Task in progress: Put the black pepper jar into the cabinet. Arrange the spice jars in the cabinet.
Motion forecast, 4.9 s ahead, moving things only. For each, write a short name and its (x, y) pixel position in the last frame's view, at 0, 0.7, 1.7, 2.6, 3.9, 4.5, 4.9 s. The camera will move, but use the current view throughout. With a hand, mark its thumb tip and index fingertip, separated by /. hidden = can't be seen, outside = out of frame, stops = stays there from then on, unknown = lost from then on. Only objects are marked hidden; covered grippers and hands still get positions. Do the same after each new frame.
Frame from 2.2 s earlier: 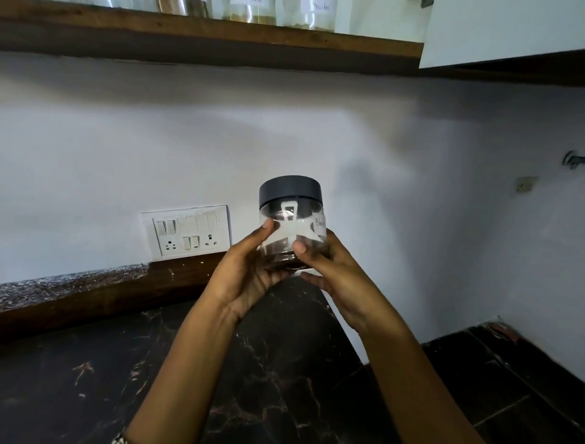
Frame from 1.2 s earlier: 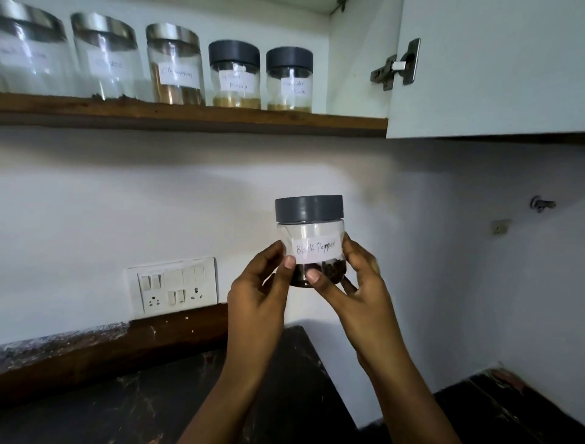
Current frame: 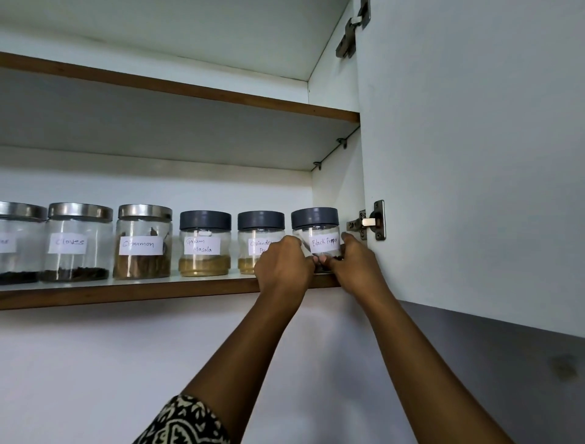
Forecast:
black pepper jar with grey lid: (317, 239) (315, 241) (288, 239) stops
black pepper jar with steel lid: (16, 244) (16, 244) (16, 244) (16, 244) (16, 244) (16, 244) outside
left hand: (316, 253)/(302, 253) (313, 255)/(296, 250) outside/(9, 227) outside outside outside outside
right hand: (321, 255)/(332, 241) (320, 259)/(330, 247) (21, 233)/(40, 207) outside outside outside outside

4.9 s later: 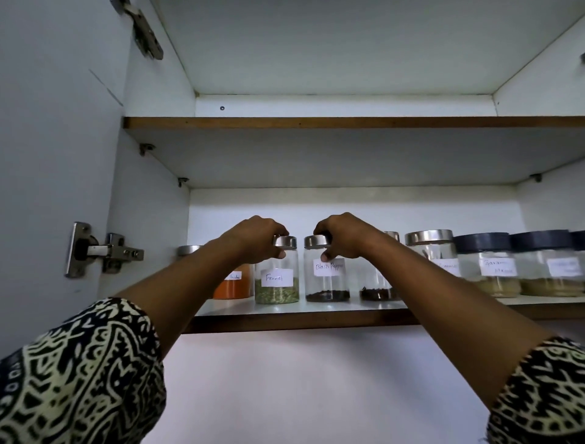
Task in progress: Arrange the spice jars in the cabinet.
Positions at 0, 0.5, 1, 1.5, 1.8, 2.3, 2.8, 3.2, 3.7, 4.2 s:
black pepper jar with steel lid: (326, 269) (304, 270) (303, 270) (311, 271) stops
cloves jar with steel lid: (378, 277) (378, 277) (378, 277) (378, 277) (385, 268) (357, 268) (342, 269) (341, 269) (354, 262) (354, 262)
cinnamon stick jar with steel lid: (433, 255) (433, 255) (433, 255) (433, 255) (437, 265) (397, 267) (376, 268) (373, 268) (393, 269) (393, 269)
coriander powder jar with grey lid: (548, 263) (548, 263) (548, 263) (548, 263) (548, 263) (548, 263) (548, 263) (548, 263) (548, 263) (564, 263)
left hand: (285, 250)/(288, 231) (272, 257)/(276, 243) (273, 257)/(275, 240) (369, 232)/(364, 210) (401, 241)/(395, 232) (363, 251)/(362, 237) (345, 253)/(347, 241) (343, 252)/(345, 241) (400, 242)/(397, 219) (513, 241)/(499, 228)
right hand: (320, 258)/(316, 232) (297, 262)/(295, 237) (294, 264)/(296, 241) (380, 225)/(373, 207) (436, 243)/(422, 227) (396, 257)/(388, 239) (373, 259)/(368, 241) (371, 259)/(367, 245) (410, 247)/(398, 224) (555, 239)/(530, 221)

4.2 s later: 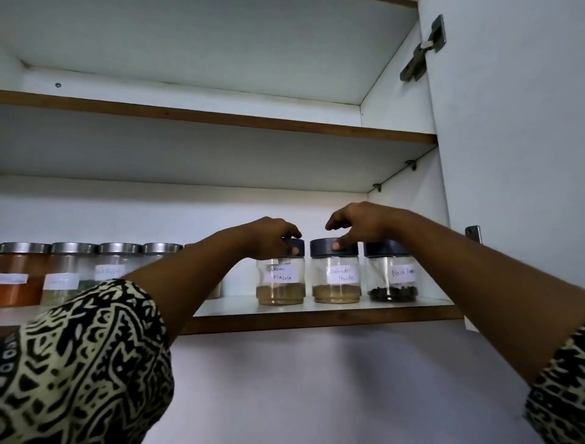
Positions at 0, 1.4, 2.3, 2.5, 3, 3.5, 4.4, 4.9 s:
black pepper jar with grey lid: (390, 271) (390, 271) (390, 271) (390, 271) (391, 269) (341, 270) (318, 270) (317, 270)
garam masala jar with grey lid: (280, 272) (242, 273) stops
coriander powder jar with grey lid: (335, 271) (278, 273) stops
left hand: (298, 248)/(300, 234) (248, 255)/(251, 254) (285, 250)/(281, 227) (328, 293)/(325, 267) (320, 349)/(325, 309) (316, 342)/(322, 299) (317, 335)/(325, 298) (323, 344)/(325, 299)
right hand: (332, 247)/(326, 228) (277, 269)/(282, 256) (286, 249)/(282, 222) (321, 259)/(313, 234) (396, 259)/(387, 237) (340, 258)/(337, 246) (317, 257)/(314, 252) (319, 262)/(313, 247)

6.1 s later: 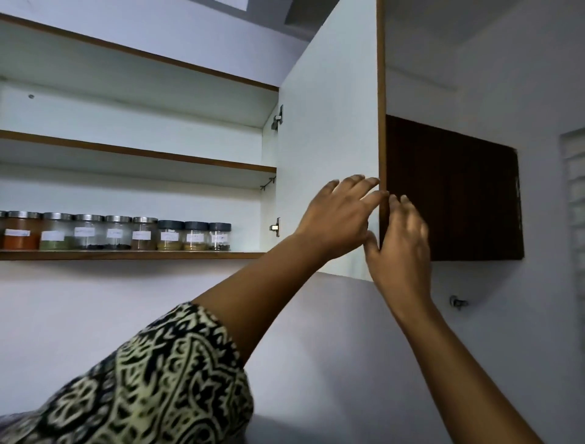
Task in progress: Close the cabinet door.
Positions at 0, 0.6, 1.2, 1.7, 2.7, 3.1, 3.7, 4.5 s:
right-hinged wooden cabinet door: (329, 142) (312, 140) (223, 143) (192, 162) (191, 173) (178, 171) (16, 148) (16, 148)
left hand: (367, 215)/(384, 186) (343, 216)/(339, 204) (179, 220)/(189, 193) (123, 231)/(133, 198) (126, 234)/(132, 206) (106, 234)/(115, 207) outside outside
right hand: (368, 230)/(394, 195) (327, 249)/(341, 221) (162, 244)/(191, 214) (102, 246)/(139, 208) (105, 249)/(138, 217) (108, 243)/(135, 216) outside outside

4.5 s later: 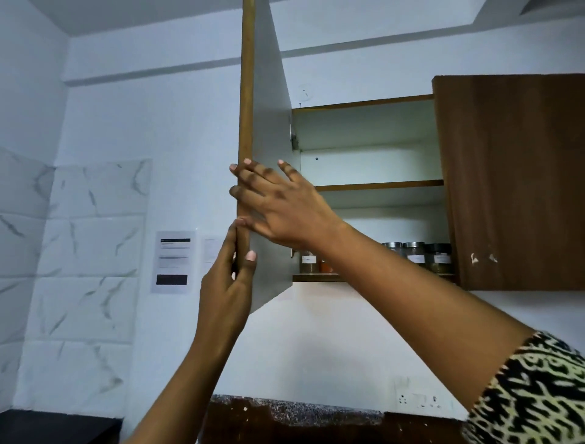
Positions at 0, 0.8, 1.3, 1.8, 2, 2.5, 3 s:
right-hinged wooden cabinet door: (516, 183) (516, 183) (531, 202) (521, 205) (517, 207) (521, 204) (531, 200)
left-hinged wooden cabinet door: (265, 156) (336, 177) (309, 182) (301, 179) stops
left hand: (253, 245)/(237, 213) (464, 252)/(443, 208) (456, 248)/(444, 222) (443, 248)/(433, 227) (439, 250)/(431, 228) (439, 239)/(430, 218) (439, 256)/(428, 237)
right hand: (238, 215)/(235, 186) (452, 227)/(443, 201) (463, 239)/(463, 216) (448, 241)/(450, 222) (447, 241)/(449, 222) (445, 231)/(446, 212) (446, 256)/(452, 239)

